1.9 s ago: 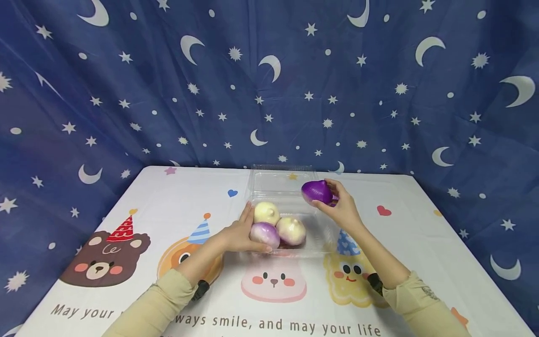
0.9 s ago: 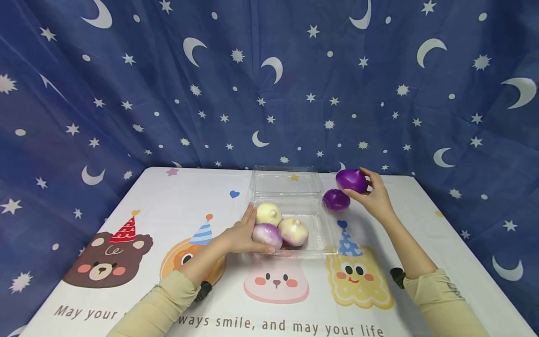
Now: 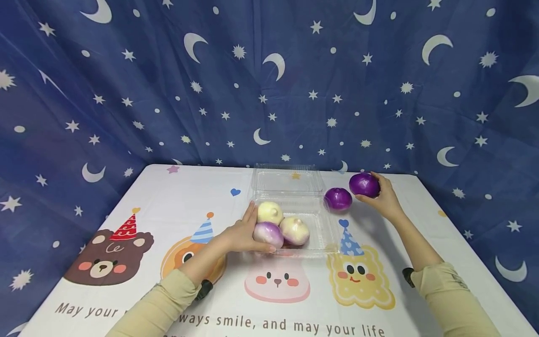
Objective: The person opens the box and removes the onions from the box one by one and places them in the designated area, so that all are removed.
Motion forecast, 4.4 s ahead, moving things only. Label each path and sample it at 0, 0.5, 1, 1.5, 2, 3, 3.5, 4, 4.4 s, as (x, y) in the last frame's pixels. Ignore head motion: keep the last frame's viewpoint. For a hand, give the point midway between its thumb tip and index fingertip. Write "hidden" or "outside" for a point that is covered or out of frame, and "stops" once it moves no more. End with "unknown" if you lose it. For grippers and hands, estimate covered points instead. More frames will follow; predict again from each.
dark purple onion: (364, 185) (367, 189) (367, 196) (364, 199) stops
right hand: (365, 185) (367, 188) (369, 195) (365, 199) (365, 198) (363, 197) (365, 195) (360, 189) (349, 191)

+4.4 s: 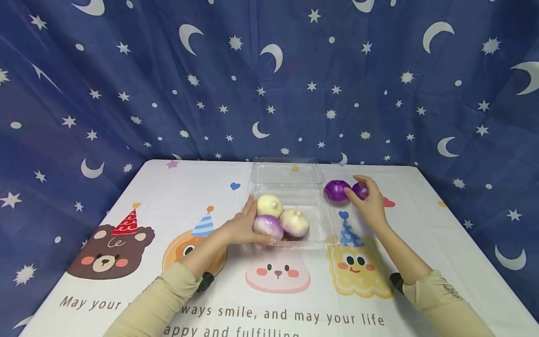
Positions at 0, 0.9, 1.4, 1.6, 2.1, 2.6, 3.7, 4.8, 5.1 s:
white onion with purple base: (294, 223) (294, 223) (294, 223) (294, 223) (294, 223) (295, 223) (300, 212) (306, 206) (311, 200)
right hand: (348, 183) (309, 204) (301, 211) (300, 213) (297, 217) (296, 219) (301, 210) (306, 203) (311, 198)

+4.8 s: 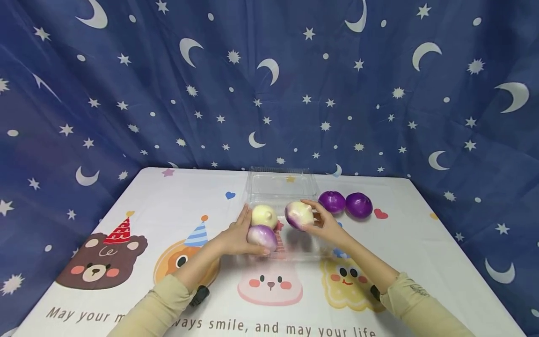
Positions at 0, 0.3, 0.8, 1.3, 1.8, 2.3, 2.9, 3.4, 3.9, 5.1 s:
white onion with purple base: (300, 215) (305, 210) (314, 206) (327, 200) (338, 197) (355, 197) (372, 197) (380, 198) (385, 199) (382, 203)
right hand: (300, 213) (305, 208) (315, 205) (328, 199) (339, 197) (355, 196) (373, 197) (383, 198) (388, 198) (384, 201)

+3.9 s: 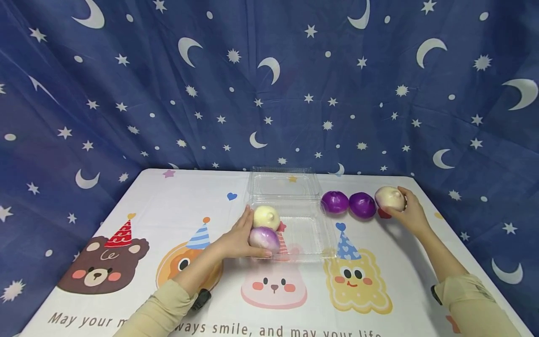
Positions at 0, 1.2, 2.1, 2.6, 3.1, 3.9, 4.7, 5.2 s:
right hand: (391, 198) (387, 201) (386, 191) (374, 189) (352, 191) (305, 204) (281, 226) (279, 231)

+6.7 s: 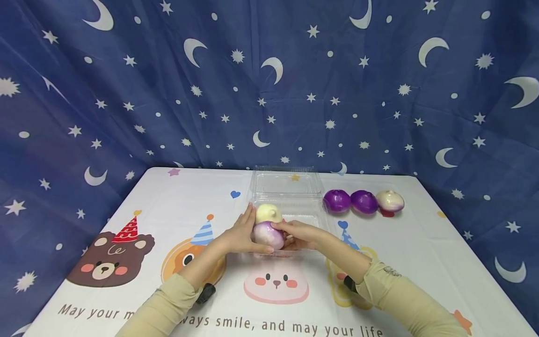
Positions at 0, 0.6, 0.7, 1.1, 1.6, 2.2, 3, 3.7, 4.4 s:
light purple and white onion: (269, 236) (278, 232) (281, 230) (288, 226) (301, 220) (317, 215) (335, 212) (346, 215) (349, 220)
right hand: (272, 231) (283, 223) (284, 222) (292, 218) (304, 214) (321, 210) (340, 208) (348, 212) (348, 217)

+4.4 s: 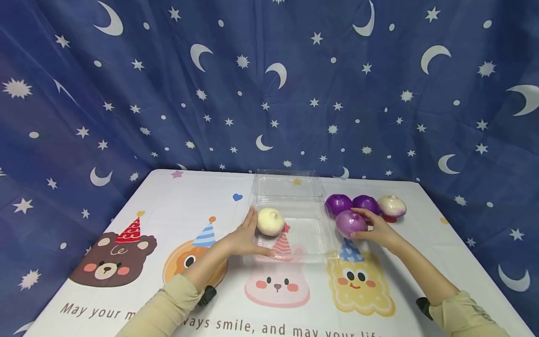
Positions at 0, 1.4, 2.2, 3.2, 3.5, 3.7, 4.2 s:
right hand: (350, 221) (346, 225) (347, 218) (333, 202) (320, 203) (310, 203) (295, 205)

